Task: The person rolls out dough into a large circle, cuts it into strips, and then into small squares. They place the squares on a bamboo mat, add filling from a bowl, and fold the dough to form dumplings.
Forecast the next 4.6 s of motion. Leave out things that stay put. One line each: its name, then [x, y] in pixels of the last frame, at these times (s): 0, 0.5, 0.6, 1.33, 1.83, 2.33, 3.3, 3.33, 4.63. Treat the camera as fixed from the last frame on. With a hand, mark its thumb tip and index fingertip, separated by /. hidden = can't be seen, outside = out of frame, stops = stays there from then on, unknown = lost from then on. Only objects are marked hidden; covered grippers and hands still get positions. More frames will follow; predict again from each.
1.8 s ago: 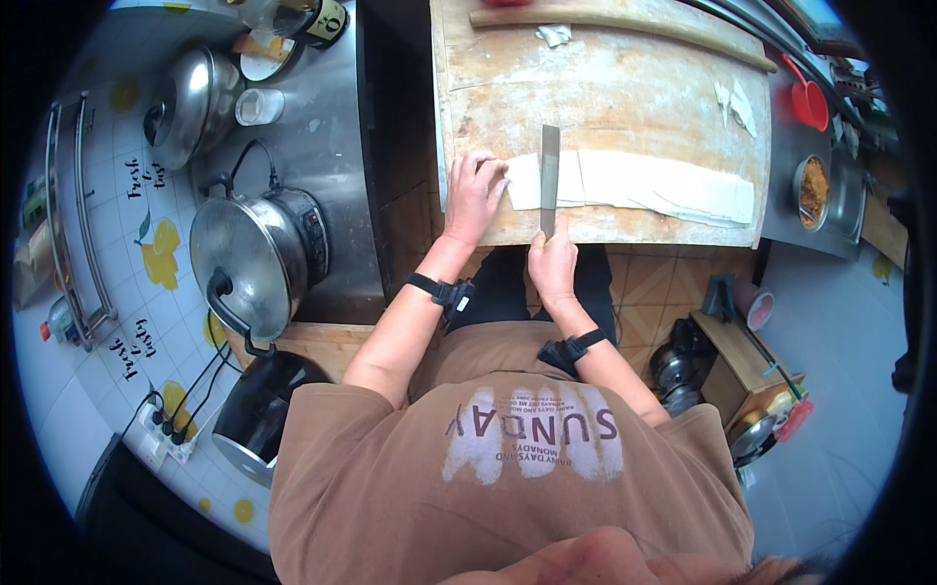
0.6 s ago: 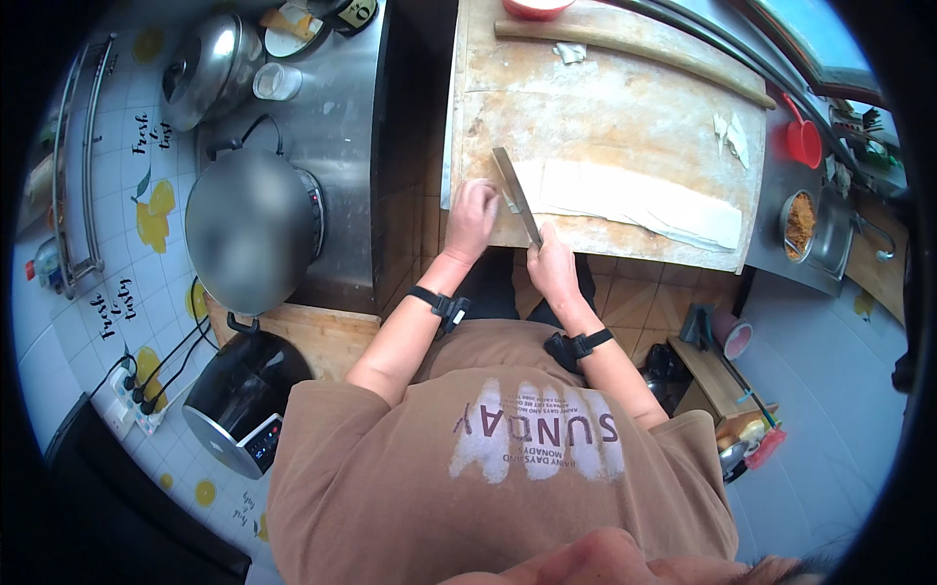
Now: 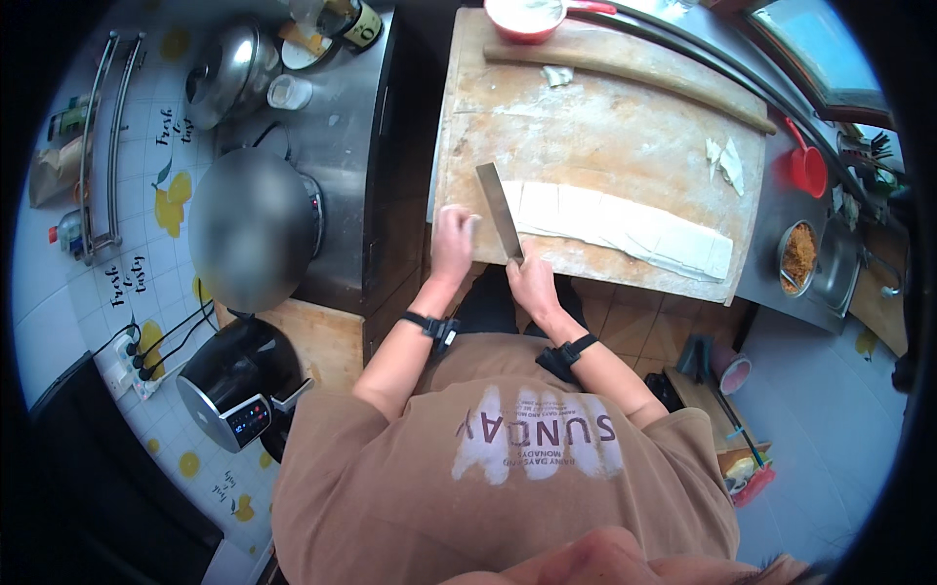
cleaver with wooden handle: [499, 214] [557, 130] [540, 125] [522, 122] stops
small dough scrap: [556, 75] [556, 75] [556, 75] [597, 121] [490, 263] [511, 256] hidden hidden hidden
left hand: [472, 219]/[467, 217] [482, 179]/[485, 174] [497, 181]/[500, 176] [542, 203]/[566, 206] [494, 237]/[493, 255] [518, 240]/[529, 254] [518, 242]/[502, 262] [521, 243]/[506, 262] [618, 237]/[617, 228]
right hand: [513, 260]/[520, 252] [603, 158]/[573, 136] [585, 148]/[555, 130] [606, 139]/[603, 135] [550, 226]/[553, 214] [543, 218]/[550, 214] [597, 232]/[608, 228] [604, 233]/[616, 230] [649, 250]/[654, 248]

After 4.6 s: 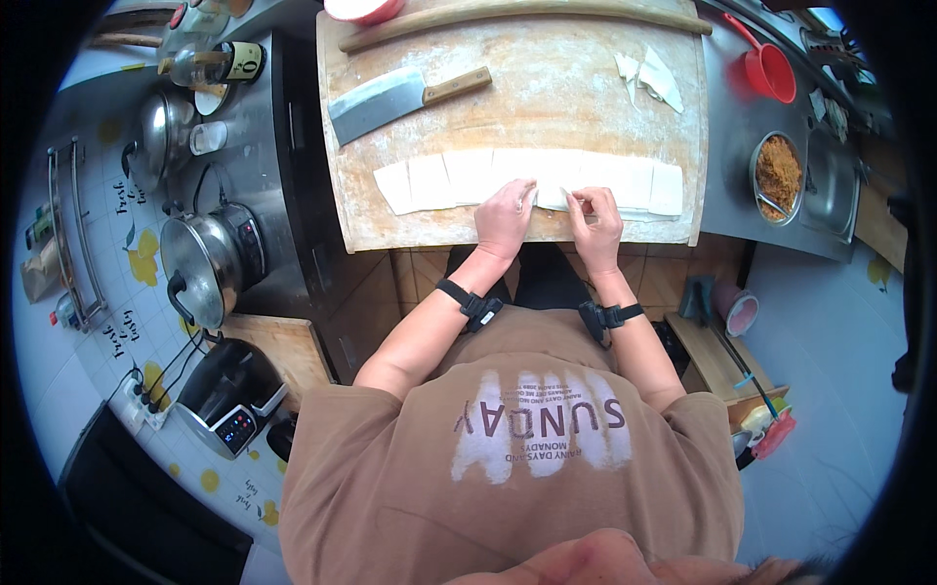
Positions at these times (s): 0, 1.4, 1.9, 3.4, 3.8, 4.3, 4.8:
pile of dough trimmings: [650, 76] [650, 76] [650, 76] [596, 204] [627, 272] [691, 367] [673, 447]
left hand: [534, 190]/[531, 182] [508, 199]/[517, 211] [468, 196]/[470, 221] [572, 156]/[578, 178] [612, 212]/[658, 251] [691, 322]/[683, 355] [714, 425]/[701, 434]
right hand: [573, 198]/[577, 195] [556, 197]/[556, 185] [559, 241]/[560, 235] [615, 217]/[612, 195] [618, 266]/[629, 245] [710, 360]/[690, 360] [676, 438]/[669, 437]

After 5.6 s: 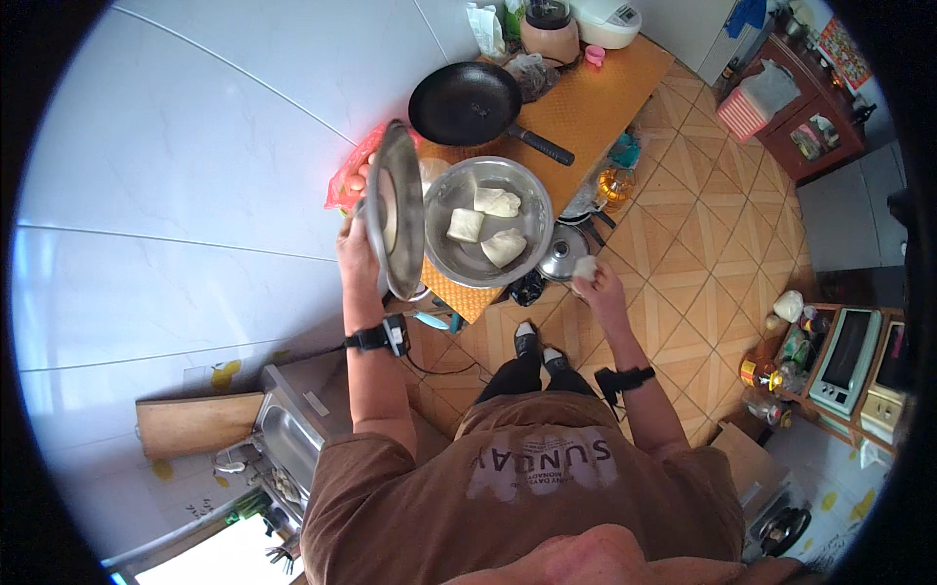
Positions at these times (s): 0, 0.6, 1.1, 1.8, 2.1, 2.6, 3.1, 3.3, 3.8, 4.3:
round bamboo mat: hidden hidden hidden hidden hidden [863, 309] [863, 309] [863, 309] [872, 298] [894, 296]
round steel lid: [394, 209] [486, 221] [476, 215] [460, 203] [470, 213] hidden hidden hidden hidden hidden
left hand: [368, 209]/[372, 201] [485, 216]/[469, 197] [472, 209]/[459, 186] [474, 205]/[463, 199] [532, 183]/[520, 170] [681, 167]/[681, 151] [767, 164]/[764, 157] [789, 152]/[787, 146] [806, 153]/[804, 148] [802, 143]/[800, 138]
right hand: [578, 277]/[585, 258] [595, 293]/[594, 290] [649, 395]/[646, 391] [659, 460]/[656, 458] [676, 438]/[677, 433] [794, 319]/[803, 315] [844, 293]/[847, 302] [854, 306]/[856, 316] [868, 309]/[869, 317] [892, 303]/[891, 310]

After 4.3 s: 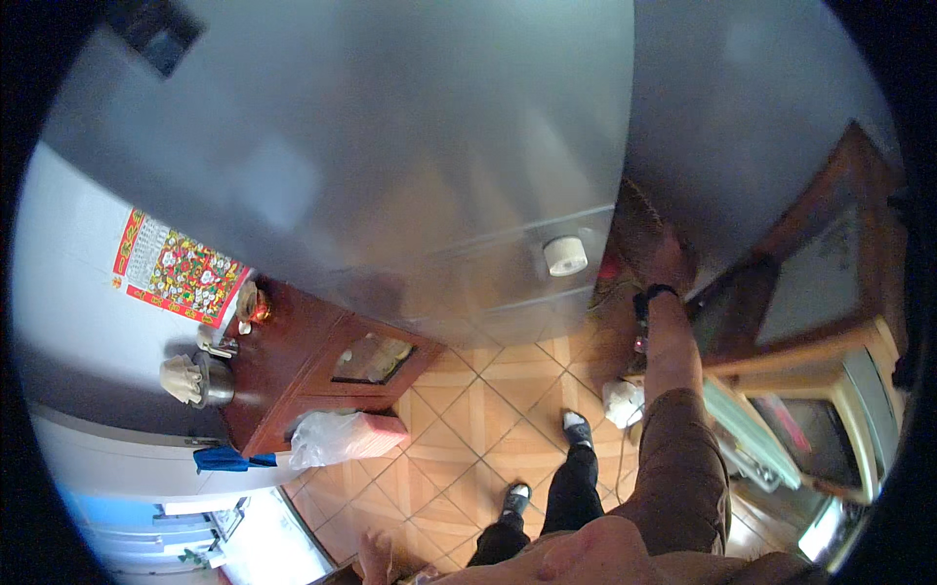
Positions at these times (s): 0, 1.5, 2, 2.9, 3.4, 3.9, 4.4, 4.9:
round bamboo mat: [644, 234] outside hidden hidden hidden hidden hidden hidden

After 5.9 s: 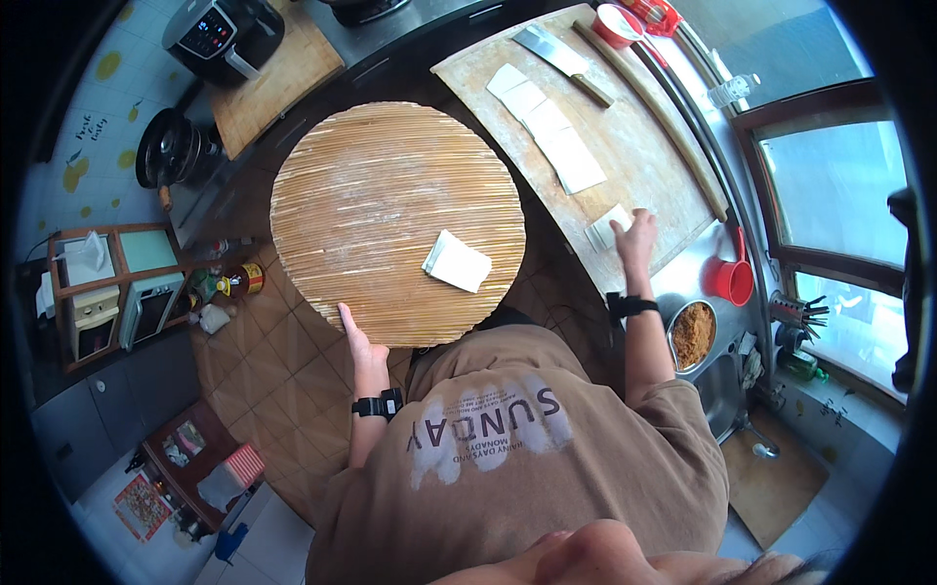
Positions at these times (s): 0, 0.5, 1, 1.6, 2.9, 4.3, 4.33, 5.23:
round bamboo mat: [397, 224] [383, 224] [378, 233] [398, 220] [391, 232] [387, 229] [387, 229] [389, 219]
stack of dough wrappers: [609, 228] [611, 220] [574, 178] [565, 187] [447, 204] stops
stack of dough wrappers: [545, 121] [545, 121] [545, 121] [545, 121] [553, 143] [528, 115] [527, 115] [442, 239]
right hand: [608, 221]/[628, 214] [609, 220]/[615, 210] [578, 171]/[593, 160] [569, 196]/[568, 179] [549, 140]/[548, 133] [528, 111]/[550, 93] [528, 112]/[552, 93] [458, 235]/[465, 226]

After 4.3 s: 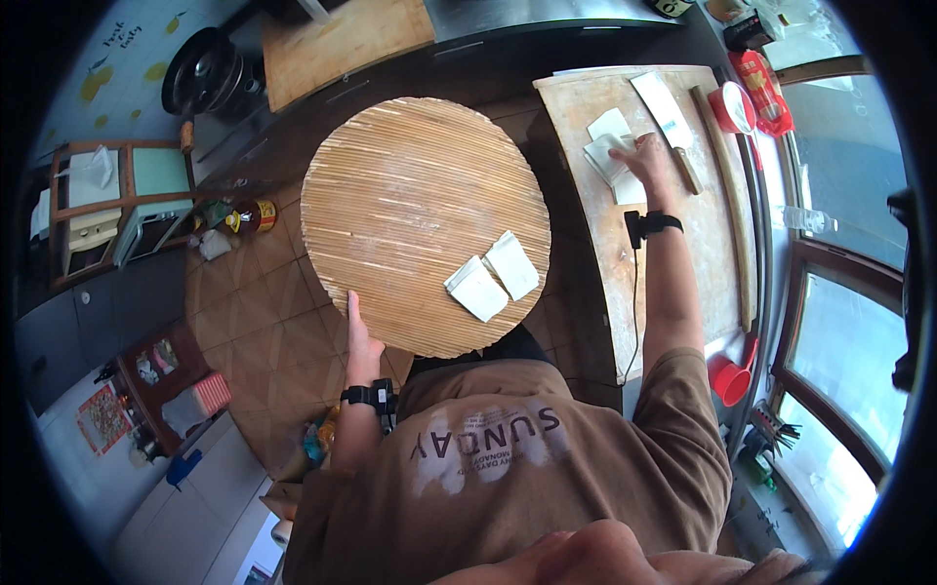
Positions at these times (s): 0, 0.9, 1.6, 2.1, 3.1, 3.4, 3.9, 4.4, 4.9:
round bamboo mat: [426, 227] [432, 219] [418, 227] [415, 220] [579, 238] [609, 247] [600, 257] [603, 265] [609, 267]
stack of dough wrappers: [608, 156] [487, 278] [548, 335] stops
stack of dough wrappers: [628, 192] [628, 192] [626, 176] [606, 132] [561, 480] [544, 490] [576, 385] [575, 378] [575, 378]
left hand: [348, 290]/[370, 282] [361, 291]/[385, 277] [348, 300]/[372, 287] [340, 291]/[365, 281] [488, 170]/[504, 192] [548, 166]/[549, 185] [546, 169]/[536, 166] [562, 168]/[544, 151] [547, 157]/[538, 122]
right hand: [610, 154]/[640, 142] [504, 275]/[514, 266] [628, 176]/[631, 166] [608, 129]/[627, 127] [562, 469]/[568, 475] [540, 480]/[553, 479] [594, 369]/[598, 355] [593, 397]/[600, 398] [591, 443]/[584, 426]

